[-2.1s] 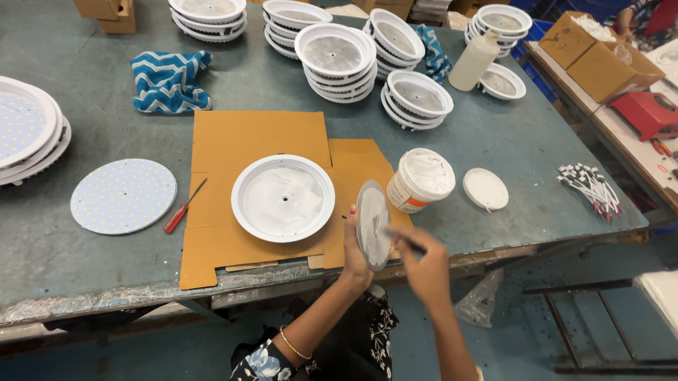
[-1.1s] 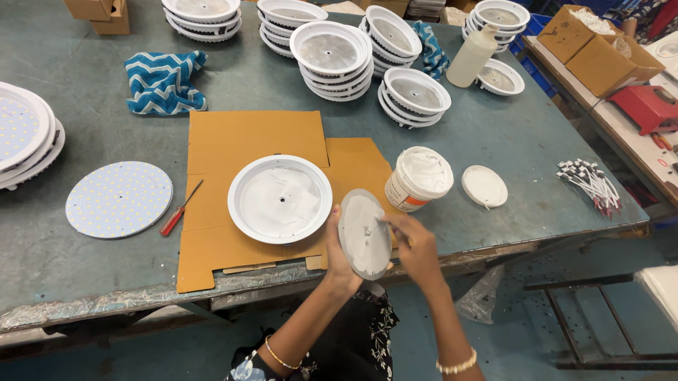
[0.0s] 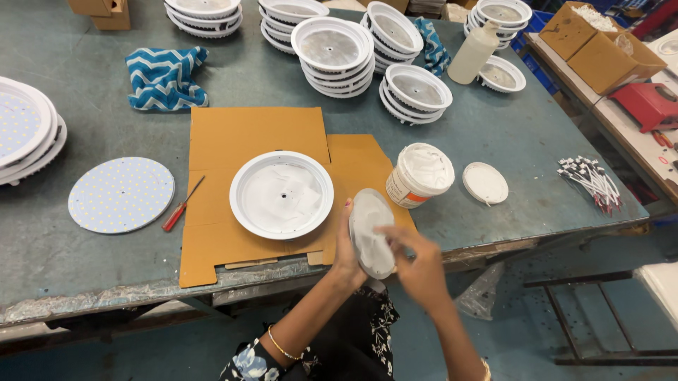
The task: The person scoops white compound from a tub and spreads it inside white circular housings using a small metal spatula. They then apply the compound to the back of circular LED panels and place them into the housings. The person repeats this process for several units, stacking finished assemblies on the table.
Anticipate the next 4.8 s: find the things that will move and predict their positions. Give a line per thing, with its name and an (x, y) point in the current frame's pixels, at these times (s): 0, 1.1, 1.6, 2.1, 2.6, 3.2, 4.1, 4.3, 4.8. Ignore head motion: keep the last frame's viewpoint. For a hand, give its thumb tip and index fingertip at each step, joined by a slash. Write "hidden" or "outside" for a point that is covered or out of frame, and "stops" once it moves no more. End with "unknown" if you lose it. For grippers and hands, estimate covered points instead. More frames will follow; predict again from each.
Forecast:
small metal spatula: (396, 243) (365, 231) (389, 234) (367, 268) (397, 224) (389, 216) (415, 198) (411, 192) (417, 200)
round LED panel: (373, 233) (361, 235) (364, 237) (361, 228) (280, 164) (299, 196) outside outside outside
white circular housing: (282, 195) (282, 195) (282, 195) (282, 195) (282, 195) (282, 195) outside outside outside
left hand: (344, 205)/(379, 207) (336, 203)/(375, 206) (334, 202)/(376, 206) (325, 200)/(364, 198) (275, 169)/(290, 147) (294, 199)/(274, 173) outside outside outside
right hand: (390, 242)/(377, 225) (373, 242)/(362, 220) (393, 240)/(381, 221) (371, 278)/(363, 252) (401, 228)/(398, 218) (395, 218)/(391, 214) (417, 185)/(417, 186) (408, 172)/(408, 173) (423, 180)/(424, 181)

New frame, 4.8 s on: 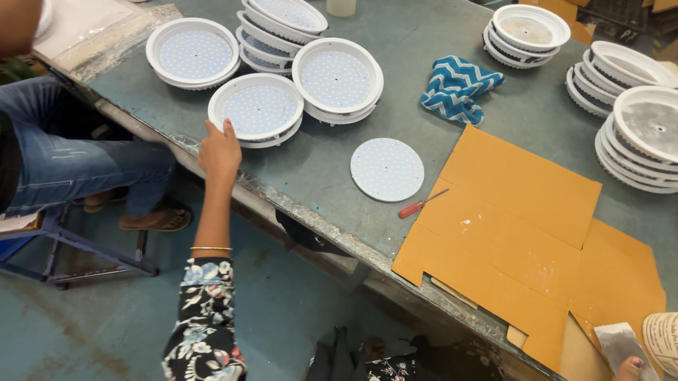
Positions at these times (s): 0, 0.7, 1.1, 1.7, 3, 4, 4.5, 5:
small metal spatula: (622, 348) (562, 351) (543, 343) (537, 326) outside outside outside (652, 280)
white circular housing: (655, 127) (655, 127) (636, 123) (614, 124) (478, 260) (486, 264) (496, 269) (508, 282)
left hand: (227, 115)/(202, 116) (477, 143)/(475, 137) (604, 117)/(581, 112) (583, 112)/(552, 103) (450, 212)/(464, 216) (460, 216)/(465, 222) (472, 223)/(481, 224) (491, 234)/(505, 235)
right hand: (653, 334)/(651, 334) (572, 360)/(566, 353) (551, 351)/(545, 342) (546, 330)/(538, 323) outside outside outside outside/(670, 275)

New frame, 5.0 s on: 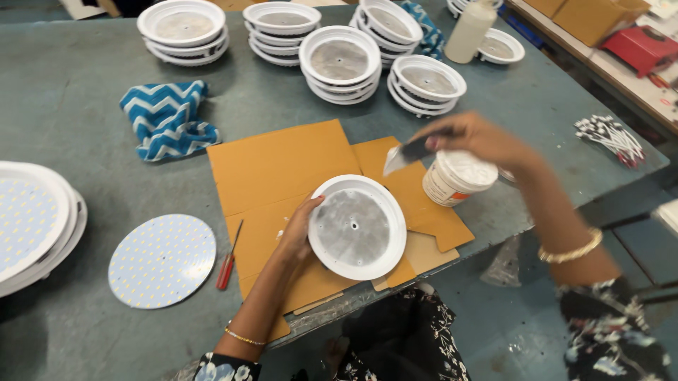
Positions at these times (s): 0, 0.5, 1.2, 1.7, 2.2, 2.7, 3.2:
small metal spatula: (413, 151) (370, 212) (391, 201) (377, 202) (366, 248) (377, 216) (381, 271)
white circular housing: (356, 228) (360, 226) (368, 228) (373, 230) (368, 225) (364, 225) (372, 236)
left hand: (320, 199)/(330, 189) (325, 197)/(335, 187) (338, 202)/(343, 185) (354, 204)/(354, 183) (338, 192)/(344, 180) (333, 192)/(337, 181) (348, 217)/(349, 197)
right hand: (432, 148)/(417, 141) (385, 243)/(366, 218) (393, 196)/(395, 206) (374, 205)/(370, 193) (381, 266)/(356, 255) (395, 229)/(383, 215) (379, 277)/(375, 262)

